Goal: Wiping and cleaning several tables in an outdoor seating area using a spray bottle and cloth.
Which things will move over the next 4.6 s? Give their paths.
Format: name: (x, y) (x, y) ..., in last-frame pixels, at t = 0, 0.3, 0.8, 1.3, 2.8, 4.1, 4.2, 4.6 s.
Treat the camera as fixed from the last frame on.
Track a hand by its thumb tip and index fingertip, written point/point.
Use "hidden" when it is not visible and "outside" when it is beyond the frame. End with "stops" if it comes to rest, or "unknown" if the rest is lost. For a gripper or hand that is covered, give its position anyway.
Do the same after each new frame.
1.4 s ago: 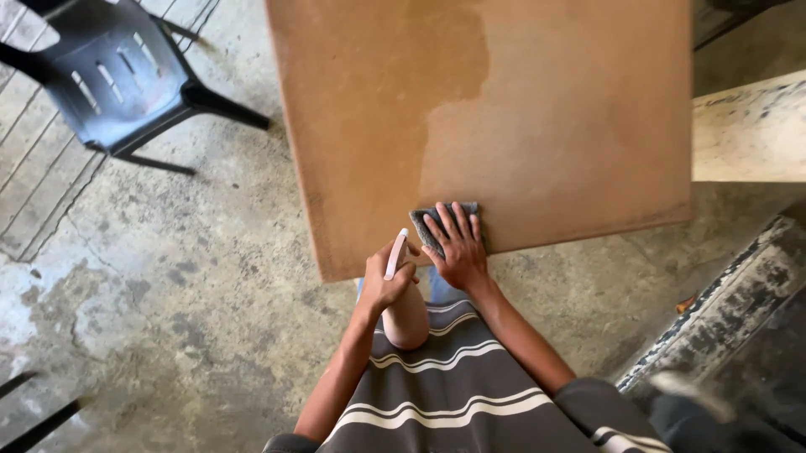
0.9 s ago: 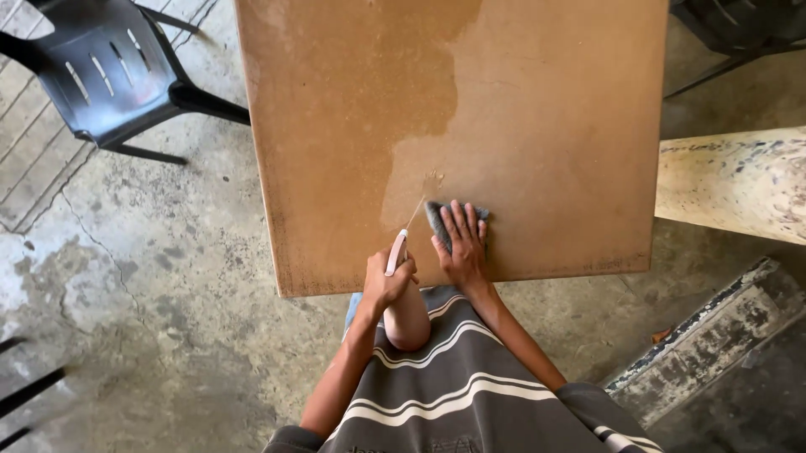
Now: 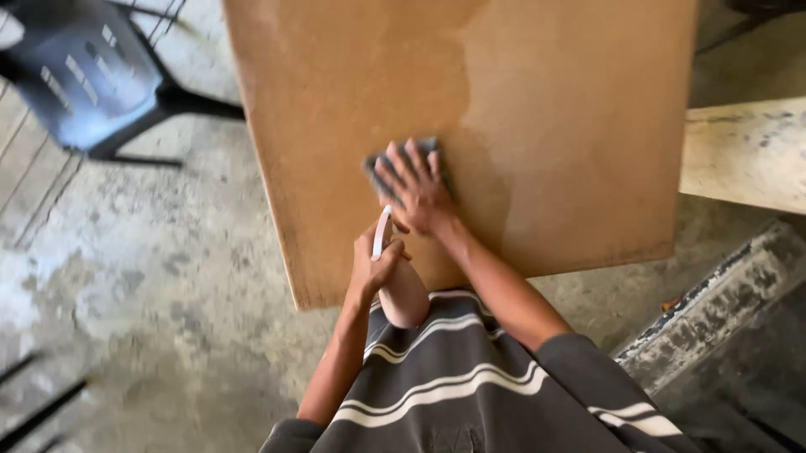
pink spray bottle: (398, 277) (421, 276) (500, 309) (517, 334) (613, 285) (498, 224) (485, 219) (472, 225)
gray cleaning cloth: (403, 167) (486, 224) (577, 234) (517, 223) (616, 229) (504, 135) (513, 159) (459, 132)
left hand: (397, 242)/(403, 230) (437, 244)/(445, 237) (519, 275)/(522, 270) (515, 303)/(517, 292) (611, 253)/(611, 239) (493, 194)/(497, 185) (479, 190)/(484, 177) (464, 198)/(469, 174)
right hand: (383, 201)/(379, 162) (462, 240)/(477, 210) (552, 242)/(580, 221) (497, 245)/(510, 212) (602, 255)/(597, 230) (481, 168)/(481, 130) (497, 196)/(493, 158) (442, 154)/(436, 134)

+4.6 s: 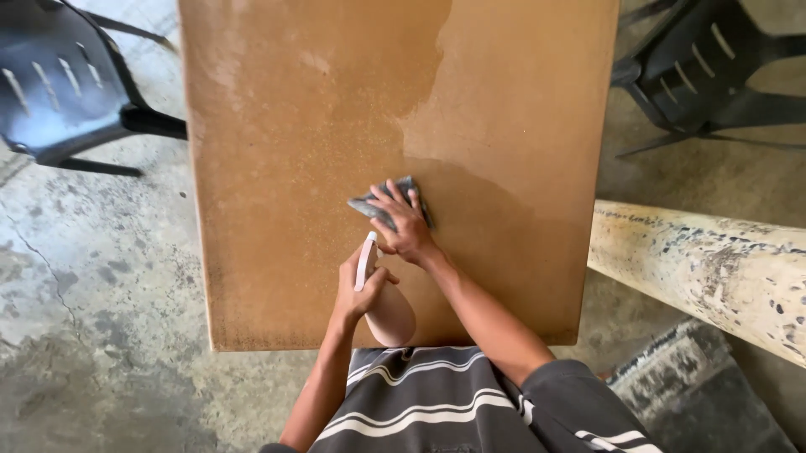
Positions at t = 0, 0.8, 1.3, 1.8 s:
pink spray bottle: (384, 298) outside outside outside
gray cleaning cloth: (392, 205) (361, 445) outside outside
left hand: (380, 272)/(389, 249) outside outside outside
right hand: (373, 223)/(370, 203) (366, 451)/(350, 426) outside outside

